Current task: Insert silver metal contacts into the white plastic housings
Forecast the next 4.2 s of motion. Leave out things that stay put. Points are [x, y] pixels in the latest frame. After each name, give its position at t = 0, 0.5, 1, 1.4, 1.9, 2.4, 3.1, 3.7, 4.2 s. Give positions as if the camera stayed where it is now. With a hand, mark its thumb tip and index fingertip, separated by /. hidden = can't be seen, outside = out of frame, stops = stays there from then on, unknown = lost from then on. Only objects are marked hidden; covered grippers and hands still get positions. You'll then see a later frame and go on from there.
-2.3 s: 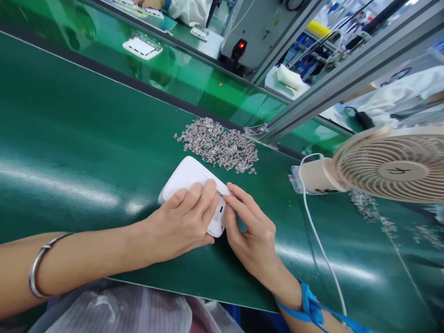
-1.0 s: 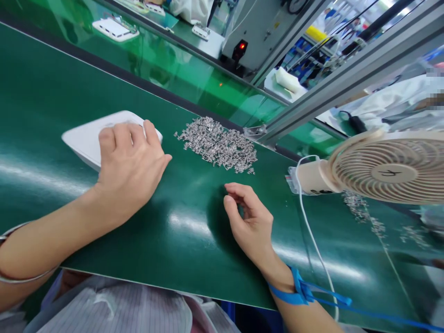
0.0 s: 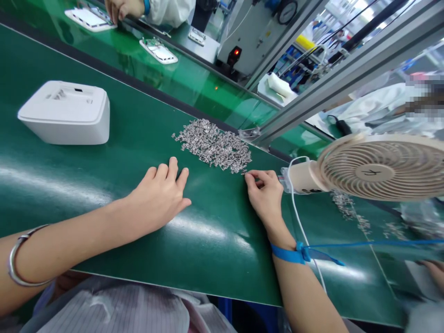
white plastic housing: hidden [334, 239] [334, 239] [334, 239] [342, 245] [266, 230] [212, 227] [195, 197] [193, 198]
small silver metal contact: [244, 173] [250, 177] [237, 181] hidden hidden hidden [237, 205] [218, 194] [217, 193]
left hand: [186, 197]/[187, 169] [186, 197]/[187, 169] [187, 197]/[187, 169] [186, 197]/[187, 170] [186, 197]/[186, 169] [189, 198]/[191, 173] [210, 278]/[222, 244] [208, 227]/[211, 203] [209, 227]/[216, 196]
right hand: [248, 174]/[244, 175] [255, 174]/[250, 176] [239, 183]/[235, 183] [295, 188]/[292, 190] [311, 220]/[310, 224] [252, 238]/[241, 236] [239, 208]/[239, 214] [227, 198]/[221, 200] [227, 194]/[220, 201]

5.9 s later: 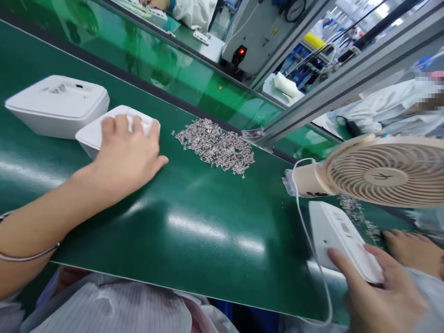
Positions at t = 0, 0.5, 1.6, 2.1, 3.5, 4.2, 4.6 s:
white plastic housing: [343, 242] [230, 223] [202, 208] [167, 256] [176, 220] [169, 221] [167, 221]
small silver metal contact: hidden [244, 174] [246, 174] [218, 205] [196, 212] stops
left hand: [167, 160]/[159, 132] [196, 223]/[208, 201] [194, 186]/[188, 162] [193, 213]/[202, 186] [169, 244]/[189, 226] [178, 239]/[193, 212] [178, 238]/[193, 212]
right hand: [316, 244]/[345, 235] [246, 176]/[249, 175] [250, 175]/[246, 177] [225, 209]/[222, 214] [206, 217]/[199, 215] [208, 216]/[198, 215] [210, 218]/[196, 214]

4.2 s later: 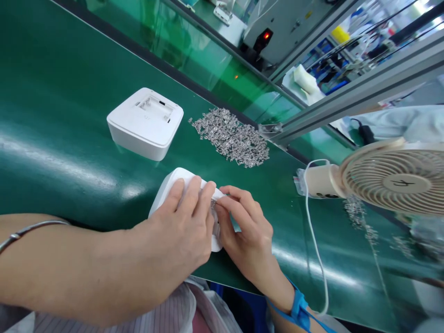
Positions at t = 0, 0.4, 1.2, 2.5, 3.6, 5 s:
white plastic housing: [187, 209] [186, 209] [194, 209] [142, 121] [78, 84] [78, 84]
small silver metal contact: hidden hidden hidden hidden [263, 165] [221, 180]
left hand: [191, 227]/[209, 202] [191, 226]/[209, 202] [199, 227]/[217, 198] [167, 127]/[150, 112] unknown
right hand: [224, 208]/[214, 205] [226, 210]/[213, 204] [228, 213]/[219, 203] [235, 199]/[231, 199] [266, 170]/[260, 170] unknown

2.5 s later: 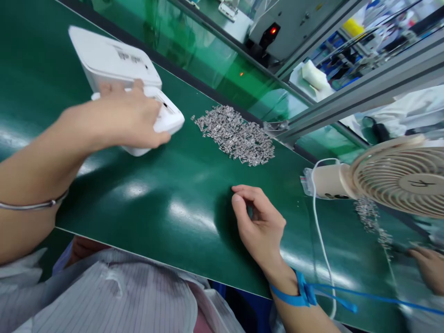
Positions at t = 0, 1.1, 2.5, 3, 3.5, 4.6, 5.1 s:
white plastic housing: [144, 118] [82, 82] stops
white plastic housing: hidden [402, 259] hidden [229, 219] [214, 229] [216, 231] [217, 228]
small silver metal contact: hidden [268, 163] [224, 178] [224, 178] hidden hidden hidden
right hand: [237, 197]/[234, 198] [271, 169]/[265, 168] unknown

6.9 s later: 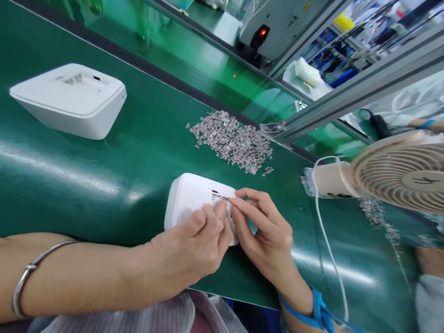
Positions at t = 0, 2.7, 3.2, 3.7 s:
white plastic housing: [201, 209] [128, 133] stops
right hand: [237, 210]/[226, 201] [223, 204]/[220, 195] stops

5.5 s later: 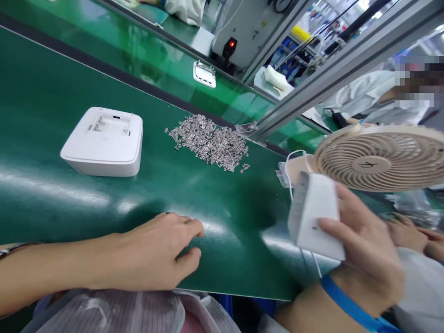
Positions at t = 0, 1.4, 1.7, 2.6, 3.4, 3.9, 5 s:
white plastic housing: [316, 215] [201, 246] [193, 232] [187, 231] [190, 227] [190, 225] [180, 212]
left hand: [198, 250]/[201, 248] [192, 226]/[205, 188] [185, 198]/[192, 175] [198, 210]/[204, 206] [197, 211]/[196, 215] [199, 212]/[200, 219] [192, 241]/[195, 228]
right hand: [316, 209]/[323, 180] [253, 152]/[250, 156] [258, 154]/[251, 152] [208, 212]/[197, 209] [209, 227]/[196, 214] [204, 219]/[201, 209] [212, 199]/[205, 202]

